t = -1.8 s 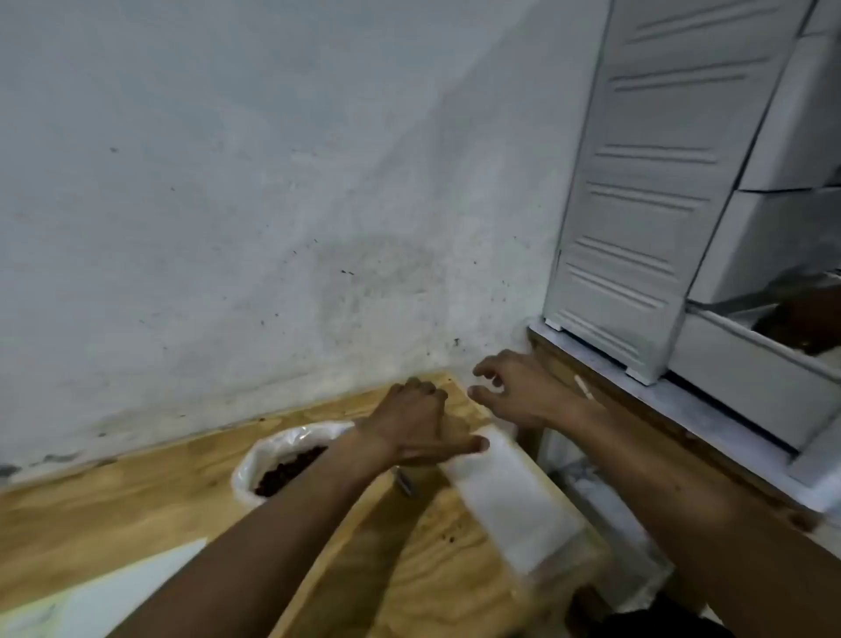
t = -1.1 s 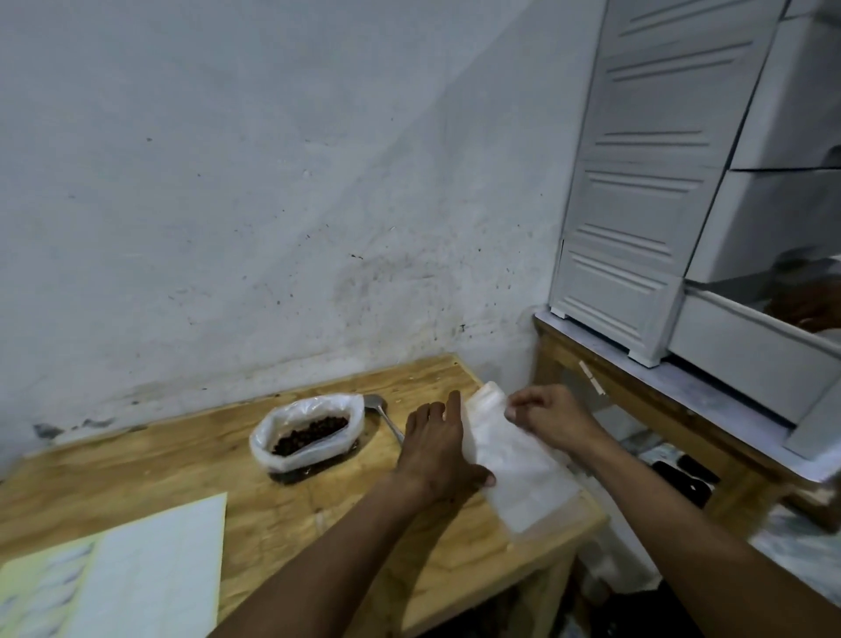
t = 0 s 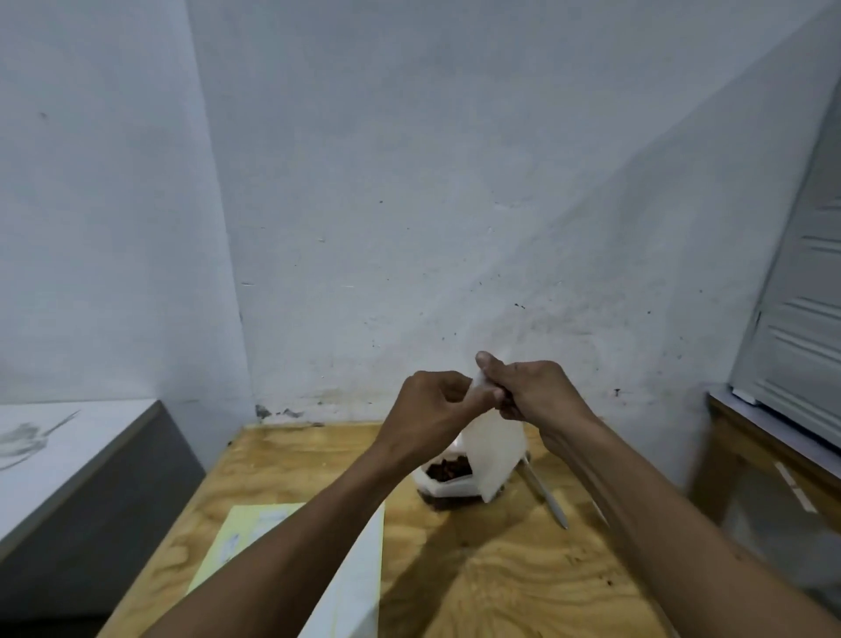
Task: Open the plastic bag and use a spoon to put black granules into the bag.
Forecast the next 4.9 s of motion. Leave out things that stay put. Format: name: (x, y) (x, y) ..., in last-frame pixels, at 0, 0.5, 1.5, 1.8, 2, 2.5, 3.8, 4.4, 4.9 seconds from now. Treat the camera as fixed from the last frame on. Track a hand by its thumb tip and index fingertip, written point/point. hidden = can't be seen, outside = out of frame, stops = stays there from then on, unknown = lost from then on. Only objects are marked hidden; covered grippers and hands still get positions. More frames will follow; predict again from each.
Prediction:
clear plastic zip bag: (493, 441) (498, 458) (450, 436) (446, 436) (442, 441) (403, 452) (392, 445) (396, 452) (401, 451)
metal spoon: (543, 491) (543, 491) (543, 491) (543, 491) (546, 493) (546, 419) (484, 407) (503, 439) (504, 446)
left hand: (500, 386)/(490, 404) (460, 398)/(457, 415) (475, 473)/(456, 392) (477, 456)/(450, 395) (469, 460)/(439, 397) (433, 469)/(405, 413) (423, 465)/(395, 402) (418, 484)/(391, 419) (425, 477)/(399, 414)
right hand: (477, 352)/(489, 390) (474, 392)/(487, 424) (484, 424)/(498, 432) (485, 410)/(480, 406) (534, 464)/(552, 481) (559, 402)/(566, 419) (514, 390)/(512, 406) (525, 406)/(536, 436) (537, 437)/(532, 451)

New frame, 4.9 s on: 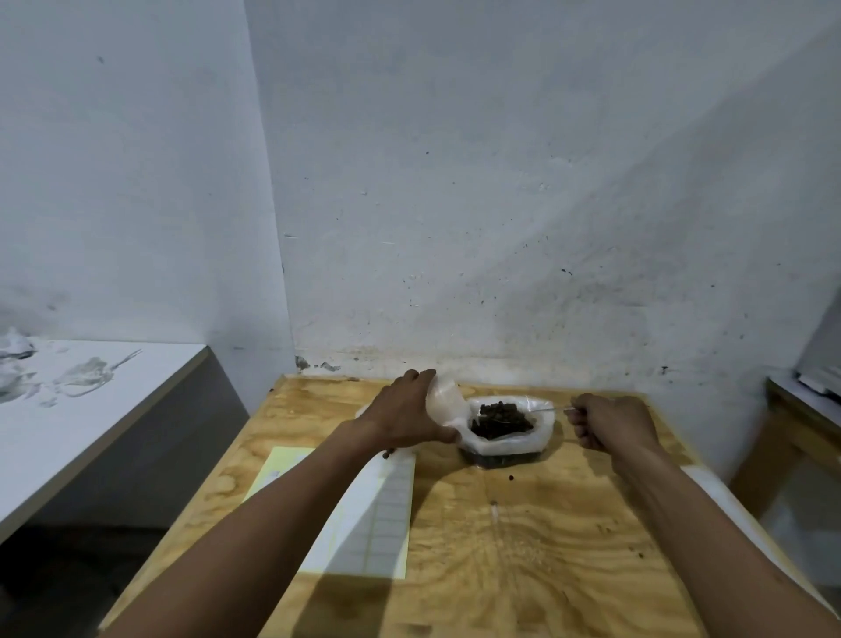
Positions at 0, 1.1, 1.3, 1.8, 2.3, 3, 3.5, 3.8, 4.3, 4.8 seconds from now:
clear plastic zip bag: (436, 408) (451, 409) (447, 404) (434, 395) (415, 401) (430, 403) (470, 380) (455, 400) (412, 429) (369, 390)
metal spoon: (541, 412) (540, 426) (546, 424) (516, 348) (531, 381) (517, 448) stops
left hand: (458, 436)/(435, 373) (475, 435)/(447, 366) (467, 430)/(440, 365) (468, 415)/(437, 351) (466, 376)/(421, 339) (475, 359)/(442, 343) (470, 302)/(454, 310) (447, 327)/(447, 334) (406, 352)/(415, 361) (360, 327)/(365, 334)
right hand: (576, 406)/(569, 419) (573, 413)/(566, 434) (573, 421)/(567, 434) (546, 327)/(543, 346) (543, 369)/(538, 376) (547, 430)/(510, 410) (481, 406)/(473, 396) (487, 345)/(491, 333) (422, 356)/(433, 372) (415, 331)/(426, 354)

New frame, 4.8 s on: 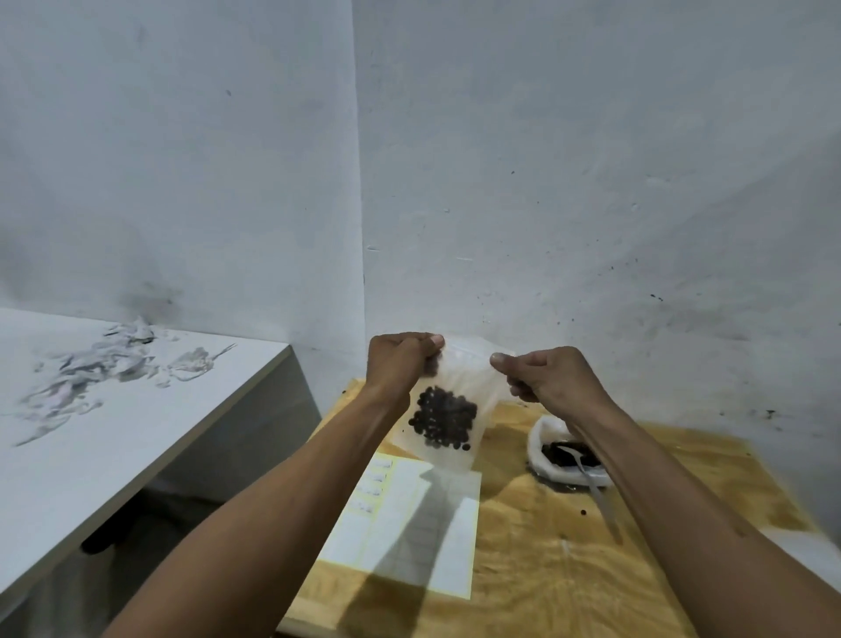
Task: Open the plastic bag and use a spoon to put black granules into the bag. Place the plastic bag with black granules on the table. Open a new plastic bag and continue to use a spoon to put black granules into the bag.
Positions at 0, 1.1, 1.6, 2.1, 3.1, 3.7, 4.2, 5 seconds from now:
clear plastic zip bag: (447, 405) (413, 416) (421, 416) stops
clear plastic zip bag: hidden hidden hidden outside (771, 502) (612, 399) (587, 402) (570, 404)
left hand: (438, 342)/(442, 349) (403, 416)/(401, 400) (421, 382)/(422, 371) (713, 469)/(697, 435) (711, 437)/(710, 437) (615, 356)/(595, 356) (548, 349)/(556, 355) (579, 436)/(577, 360)
right hand: (494, 350)/(502, 374) (427, 421)/(433, 402) (472, 378)/(480, 354) (758, 467)/(764, 470) (784, 437)/(791, 456) (609, 334)/(608, 357) (599, 381)/(610, 404) (615, 399)/(592, 394)

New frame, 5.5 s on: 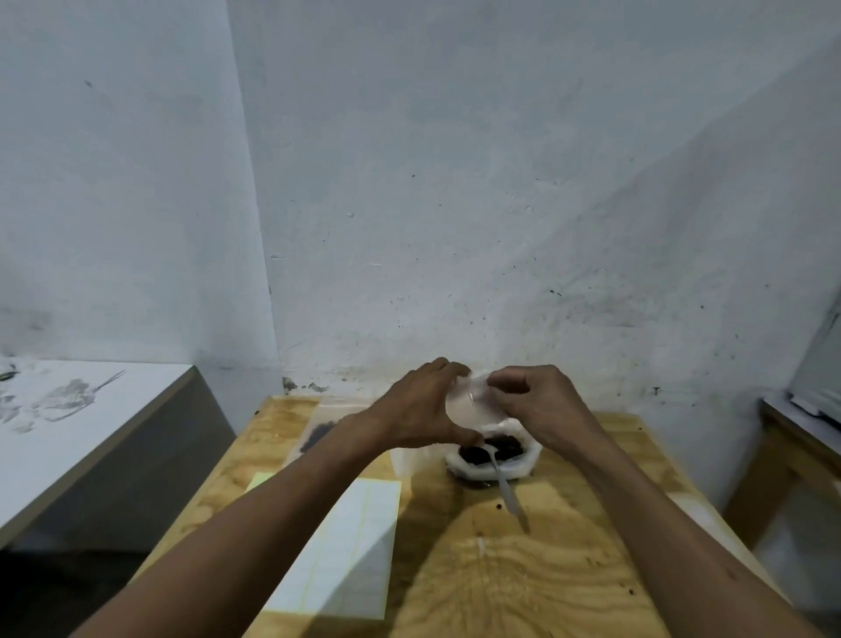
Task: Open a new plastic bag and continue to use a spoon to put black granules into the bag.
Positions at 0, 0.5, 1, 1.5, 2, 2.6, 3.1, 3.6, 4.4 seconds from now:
clear plastic zip bag: (453, 418) (432, 451) (437, 463) (417, 431) (435, 426) (422, 420) (417, 430) (448, 421) (384, 439)
metal spoon: (506, 487) (522, 466) (532, 453) (512, 391) (534, 421) (533, 429) (495, 379) (543, 440) (478, 376)
left hand: (481, 437)/(467, 370) (470, 454)/(443, 396) (485, 453)/(458, 414) (447, 453)/(427, 392) (446, 459)/(428, 391) (450, 438)/(421, 381) (454, 449)/(432, 399) (469, 442)/(439, 387) (426, 429)/(406, 405)
right hand: (479, 390)/(479, 396) (510, 438)/(498, 430) (557, 451)/(548, 466) (537, 379)/(530, 399) (556, 402)/(575, 428) (559, 425)/(554, 440) (521, 359)/(517, 383) (570, 430)/(576, 461) (500, 363)/(495, 385)

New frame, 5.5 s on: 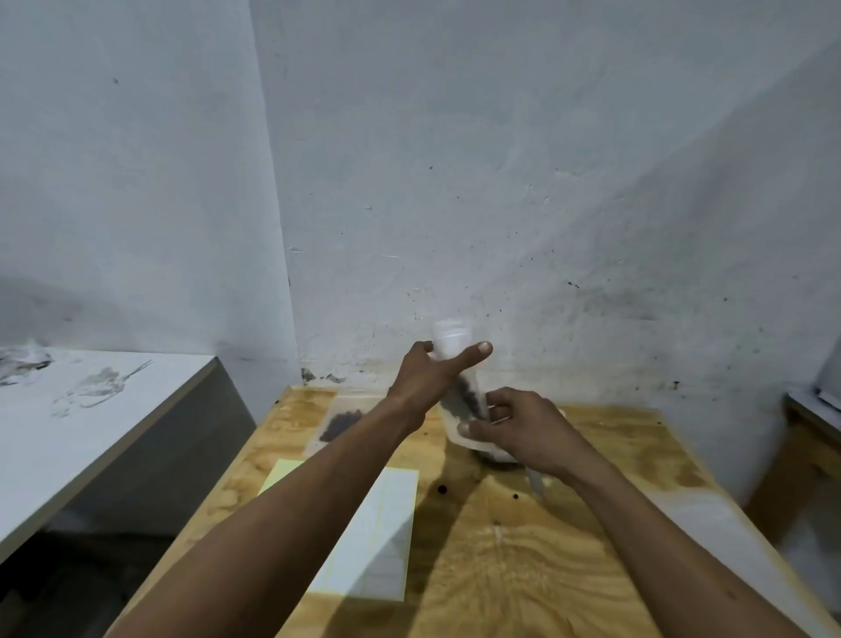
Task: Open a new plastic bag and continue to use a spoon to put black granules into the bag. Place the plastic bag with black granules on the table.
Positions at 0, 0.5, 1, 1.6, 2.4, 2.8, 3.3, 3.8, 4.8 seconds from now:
clear plastic zip bag: (461, 388) (457, 421) (456, 435) (403, 381) (350, 417) (352, 417) (344, 414) stops
clear plastic zip bag: hidden hidden hidden hidden hidden hidden (701, 580) (748, 579) (544, 370)
left hand: (486, 342)/(445, 341) (448, 355)/(452, 358) (453, 363)/(454, 377) (382, 327)/(376, 350) (335, 422)/(309, 426) (337, 414)/(321, 411) (502, 387)/(495, 372) (714, 590)/(652, 510) (536, 350)/(539, 338)
right hand: (462, 425)/(474, 413) (496, 371)/(510, 345) (472, 367)/(475, 382) (398, 394)/(409, 404) (363, 416)/(373, 421) (367, 409)/(377, 422) (561, 394)/(573, 398) (730, 525)/(772, 546) (571, 335)/(562, 349)

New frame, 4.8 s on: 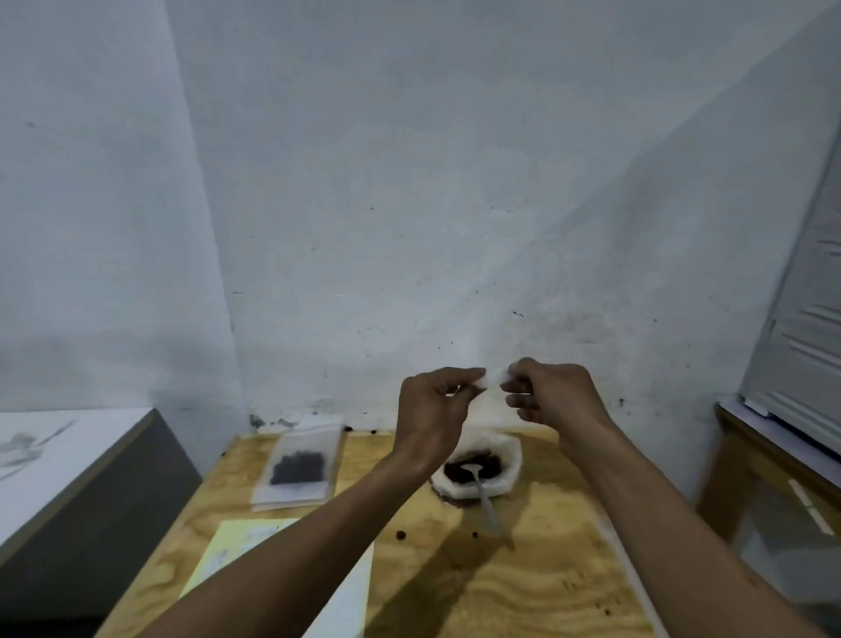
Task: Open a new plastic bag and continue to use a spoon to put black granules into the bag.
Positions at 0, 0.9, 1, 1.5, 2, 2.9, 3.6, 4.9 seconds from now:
clear plastic zip bag: (486, 408) (440, 395) (441, 402) (422, 428) (419, 429) (414, 446) (401, 457) (413, 445)
metal spoon: (484, 496) (484, 496) (484, 496) (484, 496) (484, 496) (495, 467) (486, 418) (518, 429)
left hand: (480, 385)/(483, 373) (424, 368)/(426, 385) (450, 387)/(442, 357) (446, 461)/(443, 381) (450, 450)/(429, 389) (443, 472)/(408, 425) (428, 479)/(403, 420) (436, 470)/(406, 418)
right hand: (512, 368)/(505, 383) (456, 392)/(466, 401) (461, 394)/(472, 397) (455, 422)/(475, 420) (458, 405)/(452, 394) (520, 460)/(513, 475) (511, 410)/(509, 426) (545, 423)/(538, 437)

